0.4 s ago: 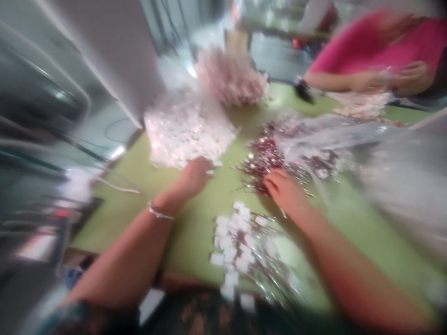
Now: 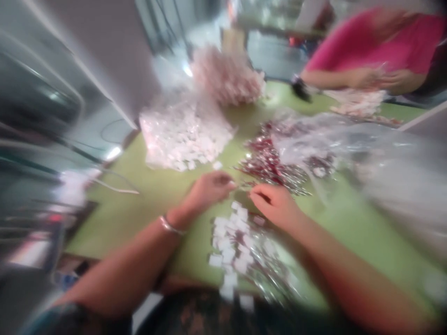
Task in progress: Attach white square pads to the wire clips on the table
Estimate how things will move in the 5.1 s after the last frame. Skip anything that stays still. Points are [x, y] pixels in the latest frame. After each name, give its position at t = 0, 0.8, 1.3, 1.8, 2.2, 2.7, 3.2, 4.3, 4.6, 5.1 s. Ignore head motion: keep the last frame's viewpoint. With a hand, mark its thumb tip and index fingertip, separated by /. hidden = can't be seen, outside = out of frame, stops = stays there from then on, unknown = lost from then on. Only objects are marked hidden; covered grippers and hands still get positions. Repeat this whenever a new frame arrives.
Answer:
white square pad: [233, 185] [236, 187] [238, 200] hidden hidden hidden hidden hidden hidden hidden
shiny wire clip: [246, 190] [246, 192] [246, 204] [245, 192] [245, 198] hidden hidden hidden hidden hidden
white square pad: [217, 166] [217, 166] [217, 166] [217, 166] [217, 166] [218, 163] [224, 176] [226, 179] [227, 177] [234, 186]
shiny wire clip: hidden hidden hidden hidden hidden hidden hidden [252, 182] [254, 173] [244, 192]
left hand: [235, 185]/[233, 181] [238, 189]/[241, 183] [241, 200]/[244, 201] [238, 193]/[246, 185] [241, 196]/[251, 185] [222, 174]/[225, 163] [219, 178]/[227, 178] [226, 177]/[228, 173] [227, 177]/[227, 172] [237, 185]/[237, 180]
right hand: [253, 194]/[251, 201] [253, 197]/[252, 207] [253, 212]/[256, 221] [248, 202]/[256, 212] [248, 204]/[255, 213] [240, 225]/[251, 237] [247, 190]/[242, 190] [259, 183]/[260, 187] [267, 175]/[263, 176] [249, 195]/[245, 198]

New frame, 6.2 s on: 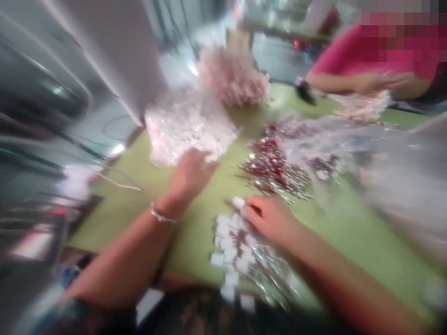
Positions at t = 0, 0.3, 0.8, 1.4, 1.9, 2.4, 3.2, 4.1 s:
white square pad: hidden hidden [213, 158] [238, 185] [241, 191] [244, 198] hidden hidden
shiny wire clip: hidden hidden [254, 183] [251, 187] [252, 195] [253, 198] hidden hidden
white square pad: hidden hidden [221, 165] [221, 165] [221, 165] [221, 165] [214, 173] [233, 183]
shiny wire clip: hidden hidden hidden hidden hidden hidden [235, 170] [241, 192]
left hand: [217, 165]/[213, 157] [200, 164]/[198, 162] [214, 166]/[215, 152] [241, 188]/[243, 179] [242, 196]/[246, 190] [243, 202]/[248, 198] [214, 176]/[219, 172] [236, 178]/[236, 182]
right hand: [247, 209]/[250, 220] [260, 194]/[258, 203] [261, 185]/[258, 187] [257, 191]/[255, 193] [258, 196]/[255, 202] [253, 197]/[254, 206] [237, 178]/[237, 178] [244, 197]/[248, 207]

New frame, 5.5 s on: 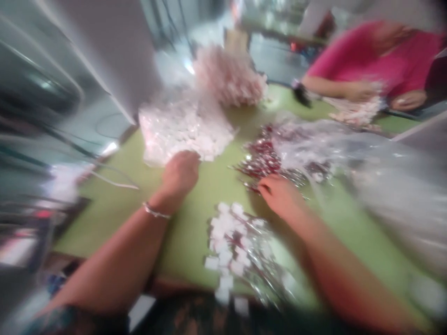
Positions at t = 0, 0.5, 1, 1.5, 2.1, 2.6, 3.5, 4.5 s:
white square pad: hidden [229, 184] [231, 186] [237, 195] hidden hidden hidden hidden
shiny wire clip: [254, 188] [249, 184] [241, 190] [244, 196] hidden hidden hidden hidden
white square pad: hidden hidden hidden hidden hidden [209, 161] [211, 162] [234, 185]
shiny wire clip: hidden hidden hidden hidden [262, 183] [247, 183] [244, 182] [242, 191]
left hand: [199, 161]/[201, 160] [230, 181]/[230, 175] [231, 181]/[233, 182] [236, 191]/[238, 194] [207, 168]/[208, 171] [206, 163]/[207, 159] [212, 166]/[213, 159] [233, 188]/[239, 179]
right hand: [261, 185]/[259, 190] [256, 184]/[255, 188] [249, 193]/[246, 196] [248, 195]/[248, 201] [267, 182]/[265, 189] [250, 181]/[249, 183] [251, 186]/[247, 188] [248, 193]/[250, 204]

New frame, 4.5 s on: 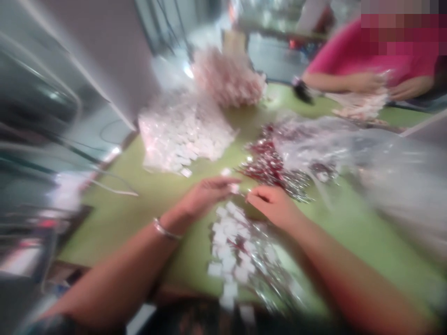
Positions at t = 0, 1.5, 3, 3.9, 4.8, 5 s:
white square pad: [235, 188] [234, 205] hidden hidden hidden hidden
shiny wire clip: [244, 195] [244, 209] hidden hidden hidden hidden
white square pad: [226, 172] [225, 171] [235, 190] [239, 197] hidden hidden
shiny wire clip: hidden hidden [247, 191] [246, 197] [245, 204] hidden
left hand: [234, 191]/[240, 182] [230, 179]/[233, 167] [236, 192]/[237, 183] [240, 198]/[238, 195] [183, 173]/[188, 173] [189, 175]/[192, 177]
right hand: [250, 197]/[252, 207] [243, 213]/[245, 223] [256, 193]/[253, 196] [249, 200]/[250, 208] [249, 201]/[248, 209] [277, 188]/[281, 197]

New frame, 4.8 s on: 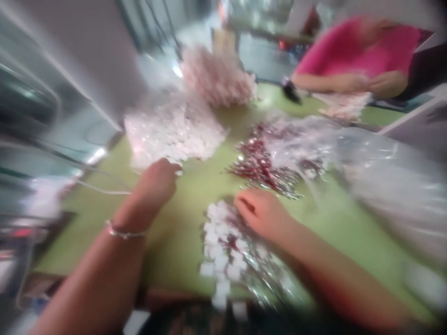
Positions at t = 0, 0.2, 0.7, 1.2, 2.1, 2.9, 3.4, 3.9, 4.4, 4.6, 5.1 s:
white square pad: [178, 171] [183, 173] [223, 186] [226, 190] [230, 200] hidden hidden hidden hidden hidden hidden
shiny wire clip: hidden [263, 189] [243, 189] [238, 193] [237, 200] hidden hidden hidden hidden hidden hidden
white square pad: hidden hidden hidden hidden hidden [193, 165] [224, 189] [231, 196] [224, 202] [223, 206] hidden
shiny wire clip: hidden hidden hidden hidden hidden [245, 193] [235, 191] [238, 195] [233, 205] [233, 212] hidden
left hand: [173, 174]/[179, 173] [180, 175]/[183, 177] [225, 188]/[228, 181] [227, 188]/[230, 189] [231, 197]/[234, 197] [191, 169]/[196, 168] [227, 187]/[227, 188] [229, 194]/[229, 193] [210, 175]/[212, 170] [178, 164]/[180, 167] [199, 175]/[206, 171]
right hand: [240, 199]/[240, 207] [268, 185]/[272, 194] [249, 191]/[250, 194] [246, 193]/[246, 198] [242, 200]/[243, 208] [255, 192]/[253, 194] [245, 194]/[243, 196] [245, 197]/[246, 206] [235, 206]/[236, 210] [234, 207]/[237, 215] [250, 189]/[249, 193]

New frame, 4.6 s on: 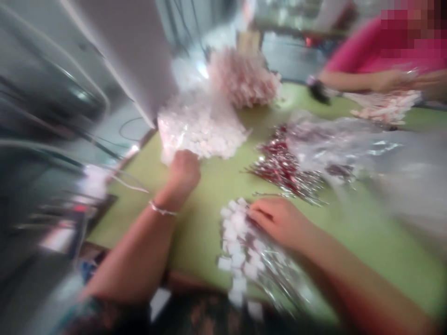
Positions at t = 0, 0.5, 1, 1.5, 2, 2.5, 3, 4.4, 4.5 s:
white square pad: hidden [221, 171] [246, 187] [247, 189] [254, 197] hidden hidden hidden hidden
shiny wire clip: hidden [262, 190] [258, 190] [257, 194] [259, 198] [257, 214] hidden hidden hidden
white square pad: hidden hidden hidden hidden hidden hidden [226, 171] [251, 187] [245, 196]
shiny wire clip: hidden hidden hidden hidden hidden [265, 193] [261, 187] [257, 193] [255, 200]
left hand: [201, 160]/[201, 164] [219, 172]/[225, 169] [246, 191]/[249, 174] [248, 197]/[252, 183] [253, 197]/[262, 197] [218, 166]/[223, 159] [228, 175]/[232, 167] [245, 184]/[243, 178] [220, 161]/[221, 156]
right hand: [254, 207]/[256, 215] [269, 190]/[267, 194] [267, 193]/[264, 196] [260, 198]/[268, 209] [257, 198]/[263, 209] [263, 211]/[267, 223] [266, 191]/[265, 196] [254, 194]/[262, 207] [250, 203]/[256, 214]

